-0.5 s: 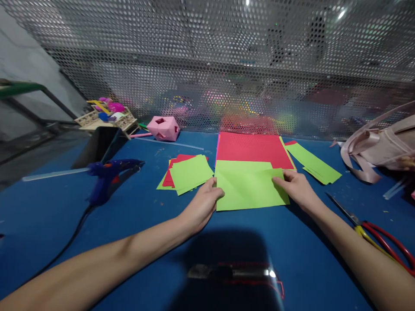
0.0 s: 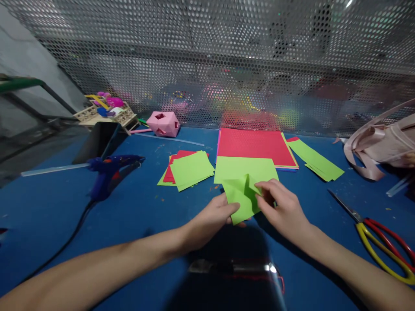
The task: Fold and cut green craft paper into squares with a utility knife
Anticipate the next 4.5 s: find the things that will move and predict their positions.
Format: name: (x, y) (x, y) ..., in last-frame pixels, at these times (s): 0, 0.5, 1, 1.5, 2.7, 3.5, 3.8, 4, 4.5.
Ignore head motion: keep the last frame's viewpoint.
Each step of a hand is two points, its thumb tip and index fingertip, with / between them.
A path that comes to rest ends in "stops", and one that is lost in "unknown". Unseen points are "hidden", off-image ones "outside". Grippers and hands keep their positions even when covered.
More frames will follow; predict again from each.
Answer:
green paper sheet: (245, 198) (252, 197) (249, 199) (252, 199) (243, 194) (256, 205) (259, 249) (260, 246) (245, 185)
left hand: (247, 205)/(251, 200) (254, 225)/(260, 236) (257, 216)/(262, 218) (252, 215)/(258, 208) (244, 190)/(252, 192) (235, 211)/(242, 216) (243, 271)/(237, 286) (243, 251)/(247, 262) (231, 178)/(223, 182)
right hand: (260, 194)/(253, 190) (247, 217)/(237, 212) (261, 211)/(251, 199) (263, 178)/(251, 188) (256, 194)/(257, 177) (258, 210)/(253, 195) (262, 196)/(253, 187) (273, 177)/(276, 167) (274, 171)/(271, 169)

